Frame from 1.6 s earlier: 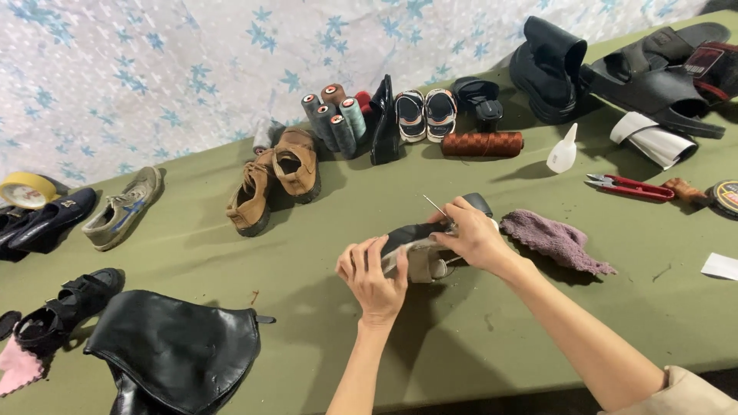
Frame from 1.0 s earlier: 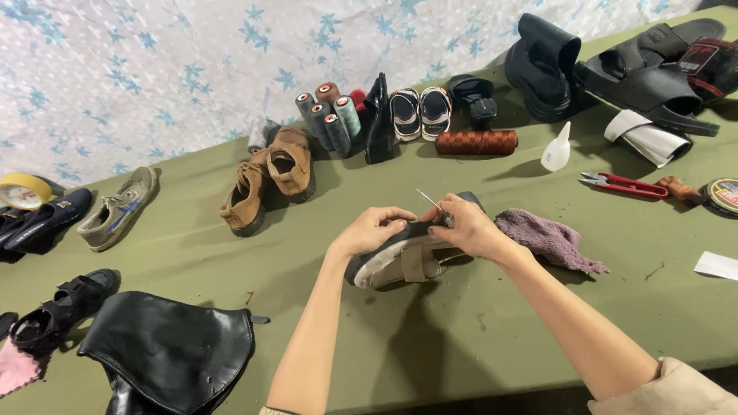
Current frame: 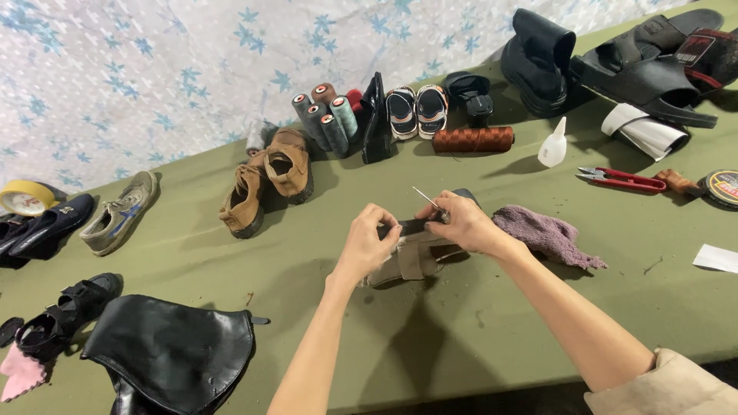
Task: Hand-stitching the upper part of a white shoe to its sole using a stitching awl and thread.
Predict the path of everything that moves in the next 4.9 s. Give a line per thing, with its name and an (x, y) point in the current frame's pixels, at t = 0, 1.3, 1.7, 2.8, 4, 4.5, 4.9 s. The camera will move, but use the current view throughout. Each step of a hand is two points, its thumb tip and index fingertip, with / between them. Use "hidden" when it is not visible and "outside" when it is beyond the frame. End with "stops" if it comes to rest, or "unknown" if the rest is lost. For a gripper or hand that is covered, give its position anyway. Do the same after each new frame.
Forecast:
stitching awl: (438, 210) (438, 219) (423, 186) (426, 230) (437, 279) (439, 287) (436, 289)
left hand: (399, 231)/(395, 232) (385, 208)/(382, 206) (392, 212)/(384, 200) (393, 228)/(392, 212) (404, 258)/(398, 235) (390, 248)/(398, 231) (392, 231)/(400, 226)
right hand: (429, 228)/(424, 218) (431, 239)/(430, 238) (414, 203)/(412, 208) (419, 242)/(413, 240) (433, 293)/(422, 285) (433, 301)/(424, 284) (433, 305)/(424, 280)

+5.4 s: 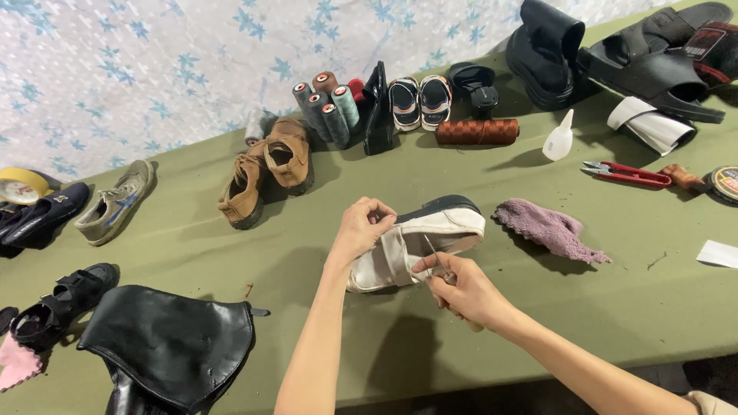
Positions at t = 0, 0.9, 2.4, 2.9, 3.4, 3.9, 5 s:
white shoe with black sole: (413, 243) (406, 259) (410, 222) (408, 234) stops
stitching awl: (445, 270) (431, 231) (429, 186) (423, 210) stops
left hand: (393, 223)/(393, 215) (386, 232)/(375, 225) (389, 231)/(388, 226) (402, 229)/(396, 225) (418, 234)/(401, 234) (410, 247)/(409, 231) (391, 235)/(369, 203)
right hand: (433, 282)/(415, 272) (437, 259)/(426, 235) (436, 194)/(436, 186) (431, 210)/(441, 212) (425, 214)/(438, 210) (426, 221)/(439, 214) (424, 213)/(436, 213)

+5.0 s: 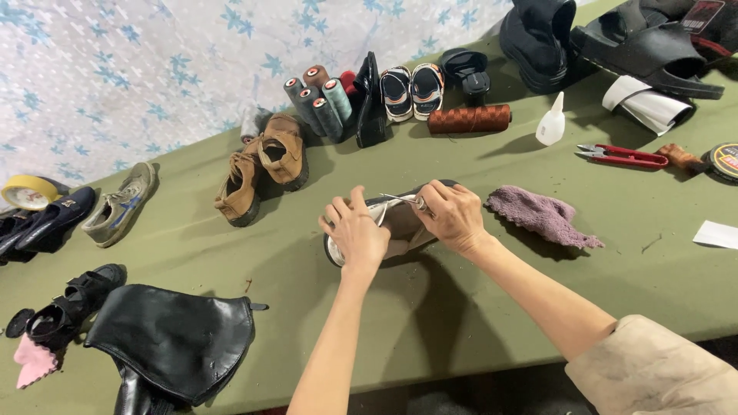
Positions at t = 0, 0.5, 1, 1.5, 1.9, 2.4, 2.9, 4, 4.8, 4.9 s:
stitching awl: (415, 201) (415, 194) (414, 186) (426, 230) (409, 237) (405, 234) (401, 232) (398, 233) stops
left hand: (383, 227)/(360, 196) (379, 225)/(369, 207) stops
right hand: (414, 204)/(425, 203) (412, 201)/(428, 199) (415, 196)/(424, 187) (446, 247)/(439, 242) (425, 247)/(416, 235) (421, 244)/(412, 224) (415, 247)/(411, 224) (415, 247)/(410, 224) (408, 250)/(409, 223) (409, 251)/(408, 225)

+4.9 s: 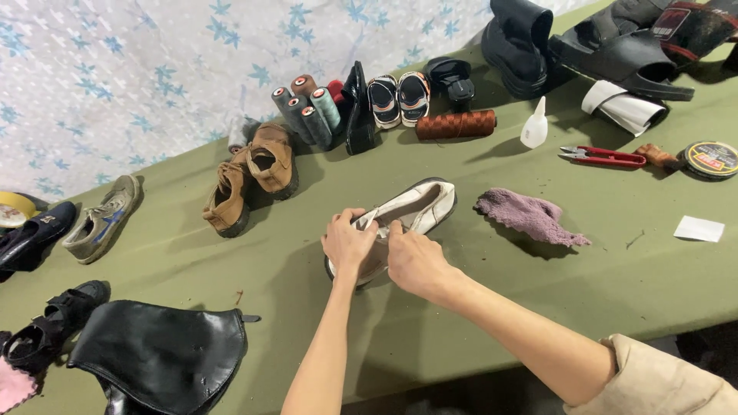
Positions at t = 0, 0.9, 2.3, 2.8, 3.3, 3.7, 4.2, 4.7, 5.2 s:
white shoe with black sole: (392, 226) (399, 211) (408, 205) (408, 205) (402, 209) (400, 214) (399, 214) (399, 222) (401, 229)
stitching awl: (387, 236) (412, 239) (414, 248) (414, 246) (411, 249) (410, 245) (410, 238) (402, 233) (394, 229)
left hand: (373, 226)/(364, 215) (387, 226)/(377, 211) (384, 236)/(378, 223) (388, 230)/(381, 215) (381, 238)/(374, 218) (384, 238)/(375, 217) (382, 227)/(378, 206) (379, 218)/(375, 203) (380, 219)/(382, 220)
right hand: (403, 256)/(401, 230) (427, 261)/(420, 235) (423, 266)/(417, 245) (422, 265)/(420, 243) (422, 267)/(415, 243) (427, 269)/(417, 240) (421, 260)/(414, 227) (409, 251)/(406, 232) (404, 236)/(407, 231)

